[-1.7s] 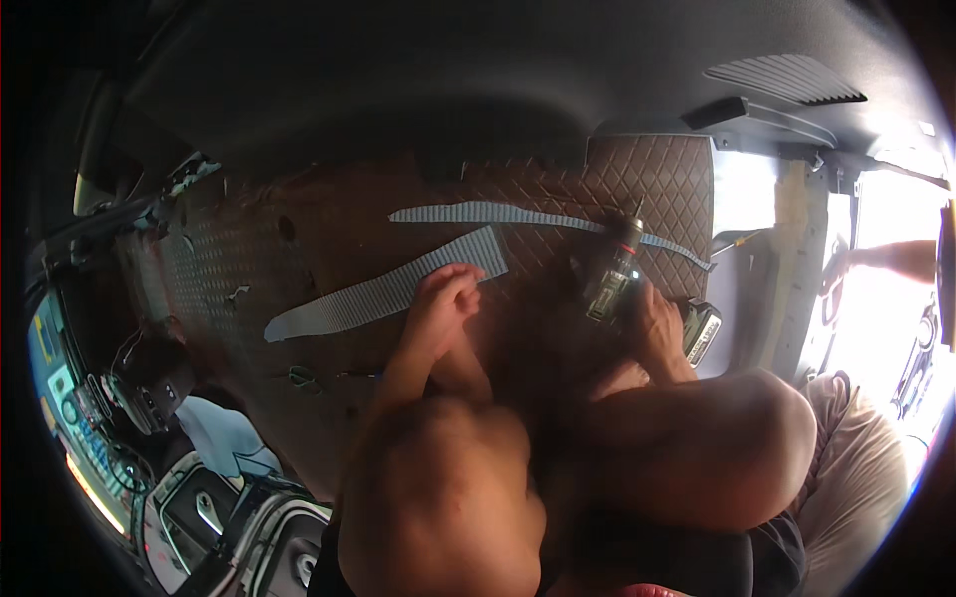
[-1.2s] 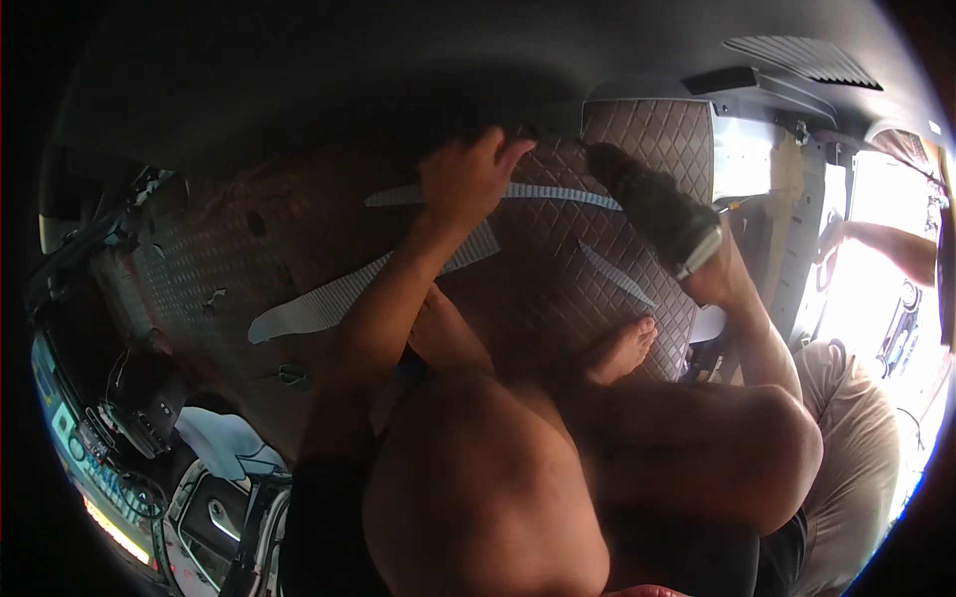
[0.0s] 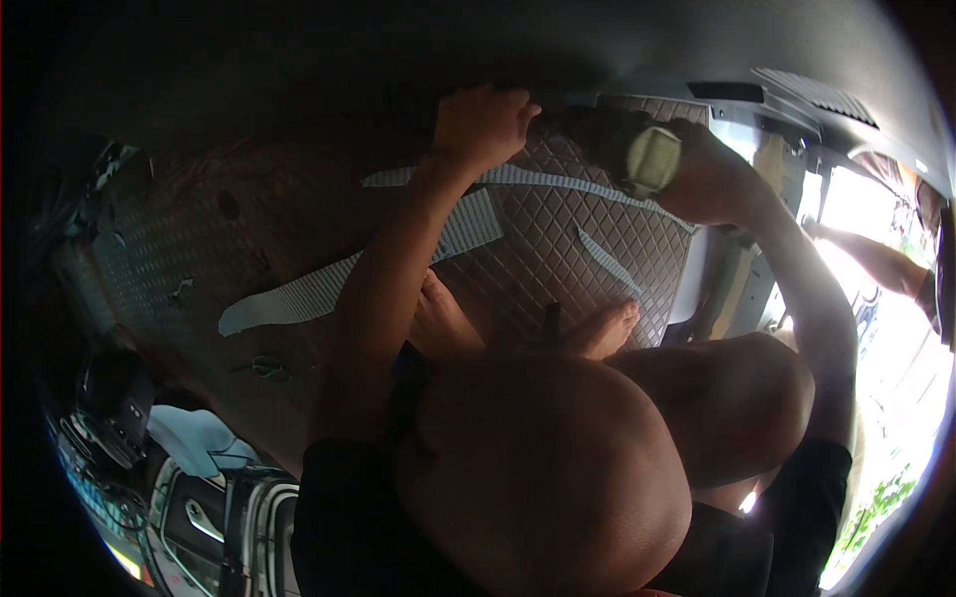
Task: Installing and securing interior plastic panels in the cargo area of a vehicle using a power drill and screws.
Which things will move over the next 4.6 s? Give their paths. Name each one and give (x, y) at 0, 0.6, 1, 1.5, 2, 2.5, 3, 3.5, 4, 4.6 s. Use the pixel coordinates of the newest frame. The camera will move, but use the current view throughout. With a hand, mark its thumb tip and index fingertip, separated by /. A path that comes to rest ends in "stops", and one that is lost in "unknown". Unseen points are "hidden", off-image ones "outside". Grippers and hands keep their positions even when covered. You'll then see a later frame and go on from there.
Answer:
green cordless power drill: (635, 154) (646, 206) (576, 289) (583, 288) stops
green-handled scissors: (261, 367) (261, 367) (261, 367) (261, 367) (261, 367) (261, 367) (263, 364) (253, 396) (478, 336) (600, 334)
left hand: (538, 108)/(509, 118) (534, 109)/(505, 118) (465, 192)/(465, 203) (343, 341)/(349, 321) (337, 350)/(353, 357) (315, 354)/(325, 366) (296, 359)/(294, 364) (268, 447)/(268, 448) (398, 380)/(419, 421) (442, 372)/(417, 416)
right hand: (652, 185)/(641, 139) (664, 219)/(652, 189) (594, 296)/(597, 262) (596, 264)/(589, 227) (540, 282)/(528, 250) (545, 282)/(536, 254) (549, 275)/(545, 244) (526, 294)/(514, 259) (509, 367)/(503, 333) (602, 344)/(627, 326)

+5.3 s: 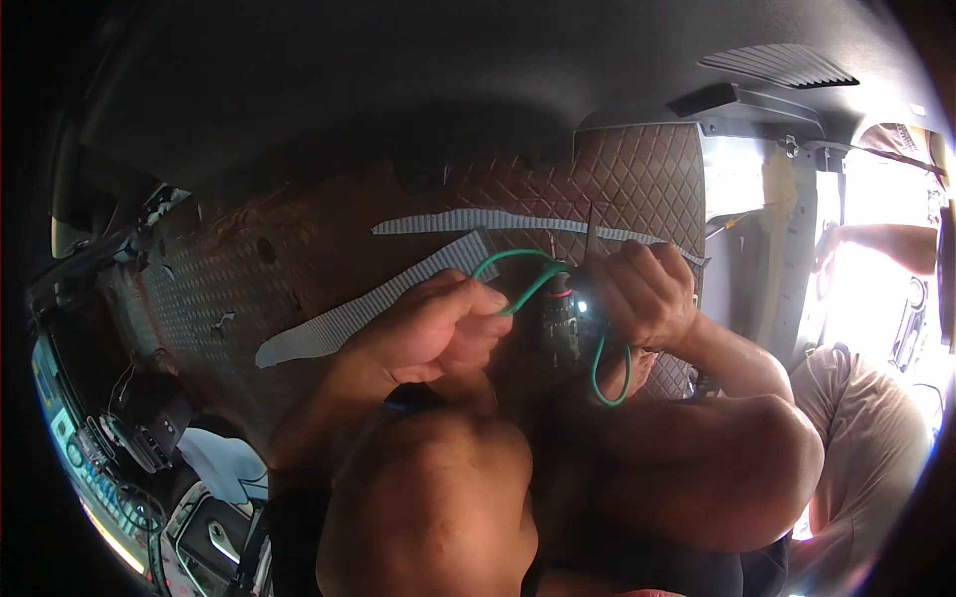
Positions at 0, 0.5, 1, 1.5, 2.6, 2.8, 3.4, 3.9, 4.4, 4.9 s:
green-handled scissors: (580, 284) (594, 225) (574, 198) (565, 179) (572, 198) (568, 189) (556, 185) (573, 191) (575, 188) (616, 239)
left hand: (491, 296)/(467, 333) (494, 195)/(465, 221) (514, 162)/(488, 183) (514, 164)/(486, 183) stops
right hand: (597, 275)/(603, 257) (602, 235)/(608, 214) (596, 218)/(588, 185) (581, 202)/(576, 172) (587, 210)/(587, 193) (583, 210)/(589, 194) (583, 212)/(584, 196) (598, 214)/(594, 194) (594, 210)/(588, 192) (637, 256)/(632, 238)

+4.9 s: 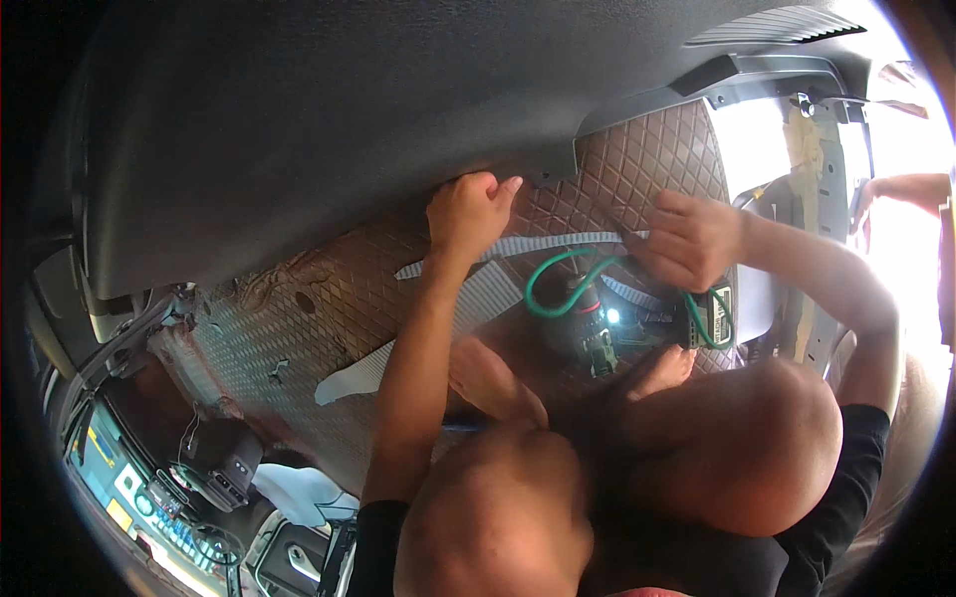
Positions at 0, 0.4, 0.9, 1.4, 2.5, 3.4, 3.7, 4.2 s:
green cordless power drill: (602, 336) (602, 336) (602, 336) (602, 336) (614, 341) (660, 349) (674, 346) (682, 347)
green-handled scissors: (627, 258) (571, 311) (460, 355) (412, 389) (428, 355) stops
left hand: (515, 180)/(485, 206) (459, 305)/(469, 343) (377, 391)/(384, 421) (375, 395)/(388, 414) (491, 287)/(499, 276) (520, 285)/(530, 273) (541, 304)/(545, 296) (545, 306)/(549, 283)
right hand: (657, 264)/(648, 248) (603, 315)/(595, 302) (462, 348)/(430, 342) (453, 343)/(443, 324) (645, 342)/(640, 309) (665, 375)/(664, 318) (673, 382)/(681, 334) (666, 401)/(681, 345)

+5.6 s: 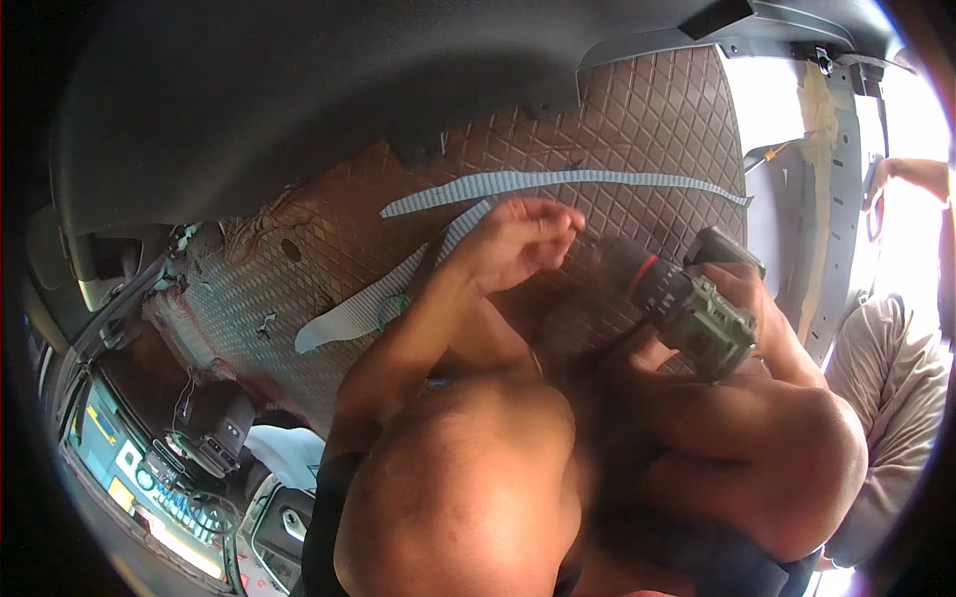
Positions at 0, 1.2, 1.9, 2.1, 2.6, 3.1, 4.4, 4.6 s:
green cordless power drill: (695, 310) (642, 132) (635, 87) (632, 92) (576, 172) (632, 129) (627, 103) (619, 87)
left hand: (564, 220)/(583, 226) (549, 120)/(524, 120) (557, 118)/(521, 109) stops
right hand: (679, 346)/(688, 306) (672, 150)/(655, 122) (661, 109)/(644, 73) (660, 124)/(648, 78) (628, 168)/(619, 137) (642, 173)/(634, 129) (651, 129)/(631, 93) (650, 118)/(628, 86)

